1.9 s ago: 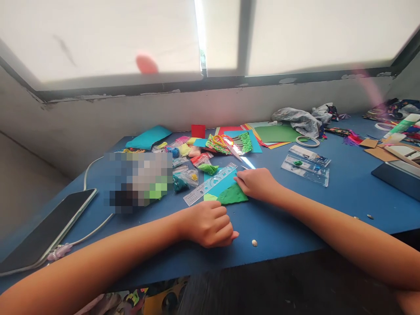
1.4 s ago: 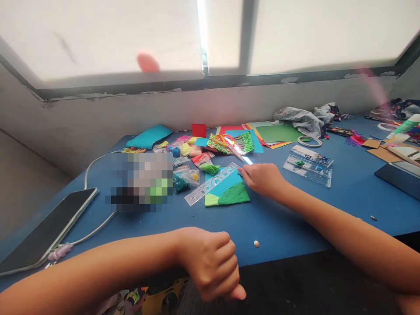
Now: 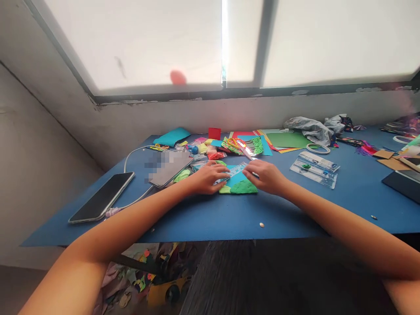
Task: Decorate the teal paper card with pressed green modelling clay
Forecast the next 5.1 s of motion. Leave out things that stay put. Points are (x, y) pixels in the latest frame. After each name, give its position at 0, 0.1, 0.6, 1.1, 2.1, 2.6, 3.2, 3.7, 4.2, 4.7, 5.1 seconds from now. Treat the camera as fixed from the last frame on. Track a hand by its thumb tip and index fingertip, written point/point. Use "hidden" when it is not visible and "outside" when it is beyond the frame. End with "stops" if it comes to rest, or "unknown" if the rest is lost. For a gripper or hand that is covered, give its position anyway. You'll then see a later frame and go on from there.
left hand: (225, 181)/(230, 179) (220, 170)/(228, 165) (205, 144)/(207, 137) (190, 137)/(190, 140) (228, 175)/(219, 183) (223, 176)/(213, 187) (234, 184)/(233, 181) (232, 180)/(238, 178) (229, 178)/(234, 180) stops
right hand: (243, 171)/(244, 175) (237, 182)/(240, 188) (246, 166)/(245, 170) (274, 139)/(282, 126) (272, 155)/(274, 167) (276, 154)/(275, 163) (264, 157)/(264, 154) (259, 161)/(258, 149) (260, 163)/(256, 154) stops

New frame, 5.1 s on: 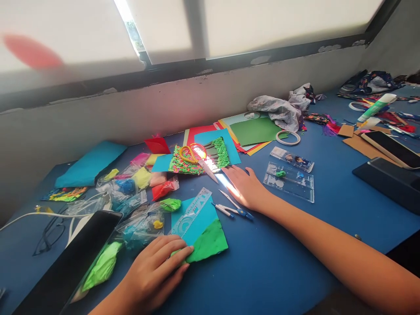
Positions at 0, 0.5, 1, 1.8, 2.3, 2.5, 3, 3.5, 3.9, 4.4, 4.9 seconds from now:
left hand: (180, 262)/(192, 253) (178, 262)/(191, 252) (177, 262)/(191, 253) (178, 265)/(190, 257) (184, 280)/(190, 261) (183, 273)/(190, 261) (185, 278)/(190, 265) (187, 274)/(190, 262) (186, 275)/(189, 265) (186, 270)/(191, 261) (182, 270)/(189, 259)
right hand: (230, 186)/(221, 170) (230, 186)/(221, 170) (229, 186)/(221, 170) (229, 186)/(221, 172) (228, 184)/(221, 175) (230, 178)/(225, 173) (229, 181)/(221, 173) (222, 181)/(218, 174) (211, 178)/(210, 167) (218, 170)/(214, 172) (219, 170)/(216, 170)

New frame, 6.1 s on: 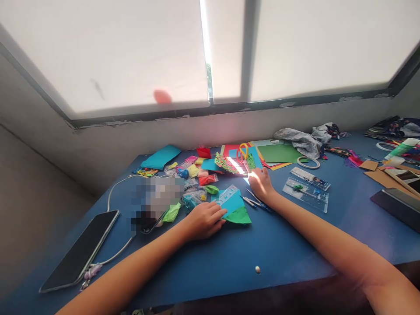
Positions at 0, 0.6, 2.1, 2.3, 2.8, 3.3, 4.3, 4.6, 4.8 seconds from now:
scissors with orange and yellow handles: hidden (247, 162) (235, 165) (235, 163) (246, 162) (242, 162) (235, 163) (245, 160) (245, 159)
left hand: (223, 219)/(225, 214) (223, 220)/(223, 216) (226, 228)/(223, 218) stops

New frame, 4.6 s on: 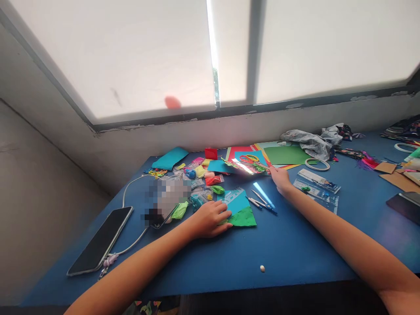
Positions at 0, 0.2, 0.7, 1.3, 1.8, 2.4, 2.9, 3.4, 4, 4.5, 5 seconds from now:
left hand: (231, 225)/(228, 217) (231, 226)/(229, 217) (234, 220)/(227, 220) (227, 209)/(226, 212) (226, 210)/(231, 211) (223, 210)/(225, 211) (220, 204)/(225, 202) (223, 205)/(227, 204) (225, 208)/(227, 208) (224, 211)/(223, 211) (224, 211)/(221, 214)
right hand: (261, 170)/(264, 169) (258, 173)/(261, 172) (240, 188)/(245, 190) (231, 209)/(236, 211) (236, 208)/(237, 213) (232, 208)/(229, 208) (234, 201)/(228, 203) (233, 203)/(229, 205) (233, 207)/(230, 209) (232, 208)/(231, 210) (232, 208)/(227, 208)

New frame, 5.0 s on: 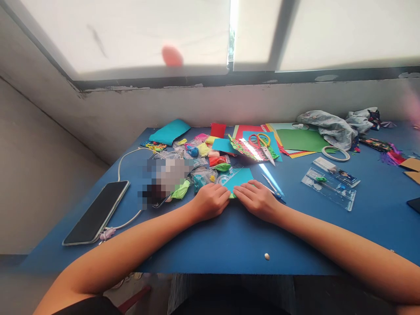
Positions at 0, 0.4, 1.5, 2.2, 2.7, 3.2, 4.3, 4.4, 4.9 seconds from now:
packet of yellow clay: (211, 140) (211, 140) (211, 140) (211, 140) (211, 140) hidden (242, 186) (245, 194) (236, 203)
left hand: (229, 196)/(226, 199) (230, 196)/(225, 199) (232, 201)/(230, 197) (231, 193)/(230, 190) (212, 146)/(213, 144) unknown
right hand: (240, 194)/(233, 193) (238, 197)/(232, 195) (234, 199)/(238, 201) (235, 200)/(237, 200) (235, 199)/(238, 199) (234, 200)/(238, 199) (250, 192)/(250, 201) (250, 195)/(251, 204) (246, 201)/(247, 210)

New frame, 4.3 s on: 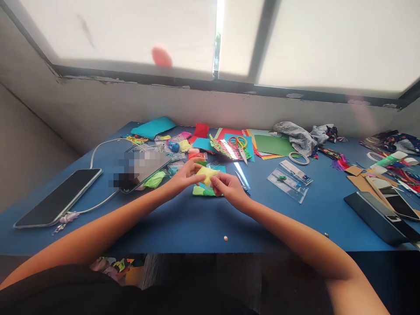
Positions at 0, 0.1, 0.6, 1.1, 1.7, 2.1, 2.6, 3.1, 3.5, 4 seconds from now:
packet of yellow clay: (207, 175) (206, 180) (197, 189) (198, 190) (198, 191) (197, 192) (194, 193) (195, 192) (190, 193) (195, 191)
left hand: (207, 177)/(206, 164) (208, 190)/(210, 165) (213, 205)/(202, 189) (214, 207)/(203, 192) (215, 207)/(203, 191) (214, 208)/(203, 191) (215, 209)/(208, 185) (215, 210)/(206, 187) (212, 215)/(204, 191) (213, 220)/(209, 190)
right hand: (209, 176)/(213, 189) (207, 179)/(214, 191) (204, 184)/(209, 196) (208, 180)/(212, 191) (207, 180)/(211, 191) (205, 183)/(209, 190) (204, 186)/(208, 191) (198, 192)/(204, 199) (197, 189)/(206, 201) (199, 192)/(216, 199)

